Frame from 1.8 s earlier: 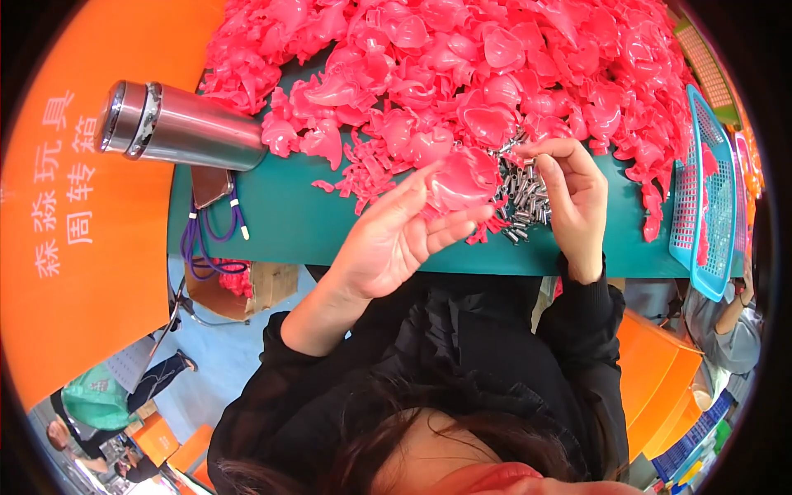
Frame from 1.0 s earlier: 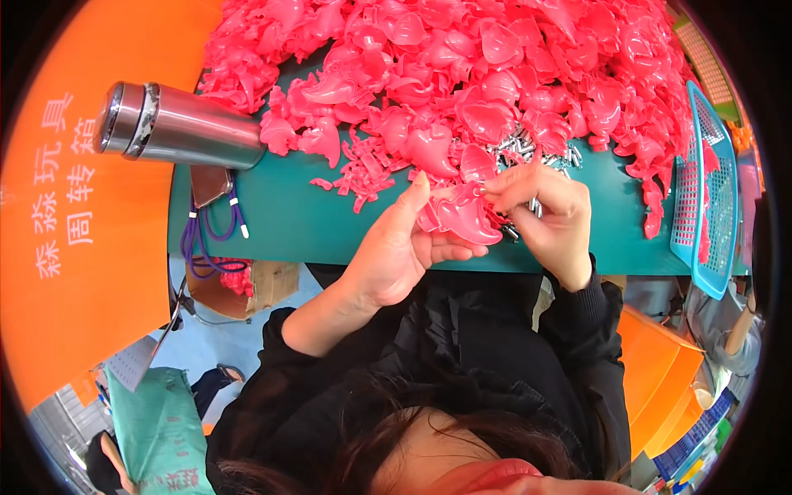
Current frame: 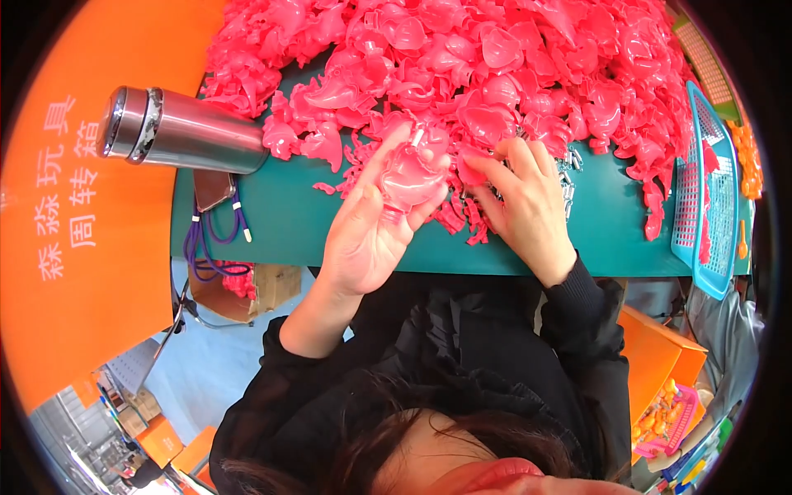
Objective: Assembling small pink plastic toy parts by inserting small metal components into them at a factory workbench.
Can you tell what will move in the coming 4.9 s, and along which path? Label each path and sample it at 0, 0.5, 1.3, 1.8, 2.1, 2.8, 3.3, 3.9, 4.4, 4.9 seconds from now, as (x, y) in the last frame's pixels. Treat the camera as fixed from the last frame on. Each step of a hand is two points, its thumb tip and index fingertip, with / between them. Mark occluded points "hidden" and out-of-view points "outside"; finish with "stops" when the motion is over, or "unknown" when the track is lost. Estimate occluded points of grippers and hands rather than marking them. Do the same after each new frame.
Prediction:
pink plastic toy body shell: (411, 177) (442, 195) (443, 203) (445, 199) (444, 197) (388, 151) (328, 146) (367, 154) (402, 164) (462, 214)
small metal pin: (417, 136) (455, 159) (455, 154) (456, 152) (452, 159) (355, 137) (290, 146) (328, 149) (369, 150) (442, 198)
small rounded pink plastic piece: (473, 167) (462, 209) (457, 193) (457, 190) (458, 199) hidden hidden hidden hidden hidden
matching pink plastic toy half shell: (431, 153) (431, 153) (431, 153) (431, 153) (431, 153) (431, 153) (428, 156) (449, 138) (457, 152) (491, 196)
left hand: (368, 176)/(401, 128) (468, 265)/(440, 143) (440, 255)/(435, 139) (447, 249)/(441, 138) (474, 260)/(432, 143) (353, 164)/(387, 148) (290, 167)/(318, 139) (336, 167)/(355, 137) (366, 173)/(392, 138) (447, 234)/(453, 174)
right hand: (485, 186)/(479, 162) (473, 230)/(481, 217) (471, 217)/(459, 216) (470, 215)/(463, 220) (457, 226)/(469, 222) (538, 120)/(507, 95) (441, 170)/(423, 135) (484, 163)/(461, 123) (474, 192)/(477, 126) (507, 180)/(474, 158)

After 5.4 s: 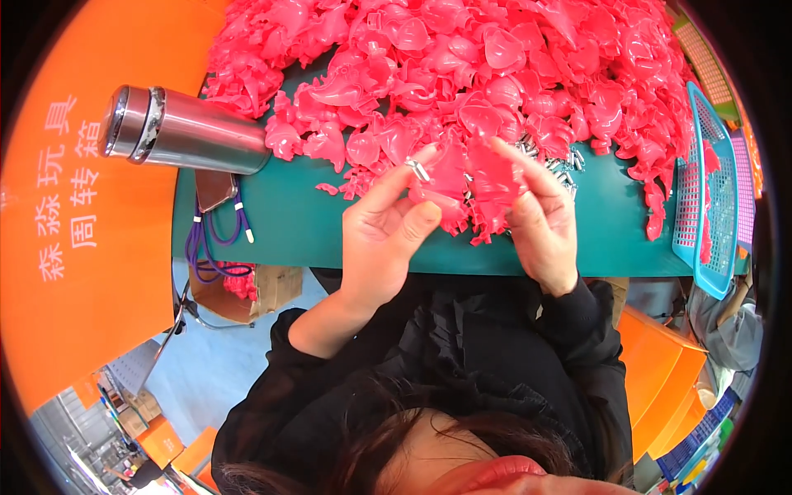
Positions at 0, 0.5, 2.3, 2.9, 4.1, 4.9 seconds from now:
pink plastic toy body shell: (439, 188) (448, 190) (467, 219) (479, 226) (711, 163) hidden
small metal pin: (418, 170) (442, 176) (440, 201) (476, 203) hidden hidden
matching pink plastic toy half shell: (494, 177) (487, 183) (497, 230) (498, 217) (713, 166) hidden
left hand: (433, 209)/(421, 151) (459, 220)/(434, 149) (464, 251)/(476, 181) (478, 249)/(460, 222) (367, 129)/(326, 95) outside
right hand: (512, 193)/(492, 148) (506, 199)/(488, 151) (477, 248)/(480, 183) (495, 233)/(480, 195) (705, 167)/(720, 168) (450, 213)/(437, 201)

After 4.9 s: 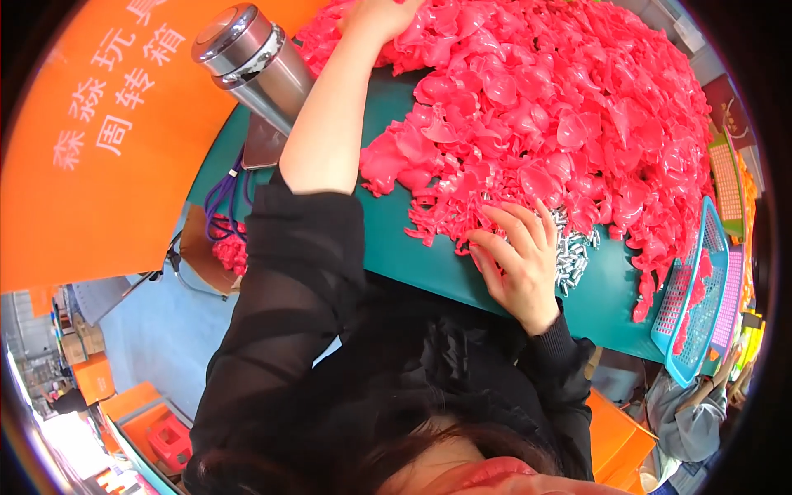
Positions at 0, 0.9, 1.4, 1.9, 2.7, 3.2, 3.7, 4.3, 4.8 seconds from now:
pink plastic toy body shell: hidden (455, 193) (480, 223) (443, 213) (478, 243) (479, 253) (480, 254) (478, 256) (474, 245)
left hand: outside (404, 135)/(402, 109) (459, 216)/(478, 202) (434, 217)/(439, 182) (487, 274)/(481, 205) (491, 283)/(482, 209) (495, 284)/(482, 210) (494, 285)/(478, 215) (487, 272)/(473, 206)
right hand: (483, 250)/(478, 236) (471, 208)/(469, 190) (513, 241)/(514, 219) (513, 255)/(518, 247) (513, 241)/(512, 235) (504, 251)/(508, 234) (521, 244)/(526, 231) (506, 249)/(510, 247) (499, 264)/(505, 242)

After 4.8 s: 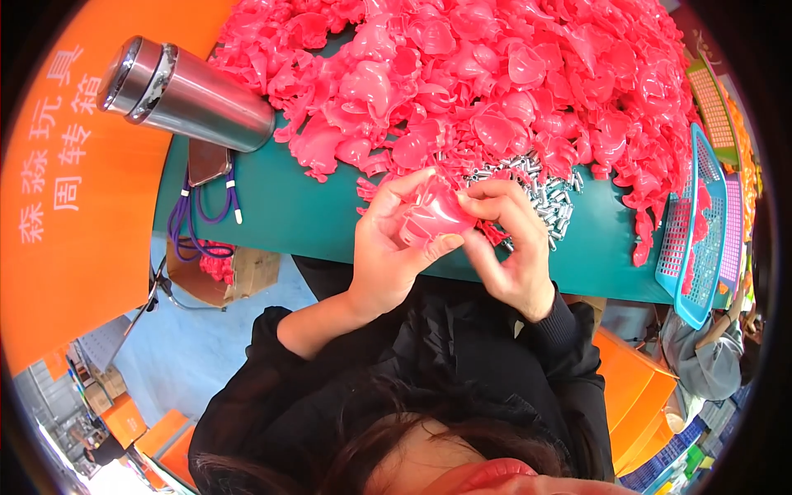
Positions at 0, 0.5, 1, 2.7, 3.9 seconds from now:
pink plastic toy body shell: (436, 214) (423, 247) (449, 240) (457, 250) (462, 231)
left hand: (455, 243)/(427, 171) (406, 201)/(449, 218) (448, 228)/(470, 194) (467, 227)/(487, 222) (450, 230)/(463, 169)
right hand: (469, 230)/(470, 205) (450, 271)/(452, 243) (484, 250)/(471, 216) (474, 235)/(481, 221) (492, 213)/(494, 210)

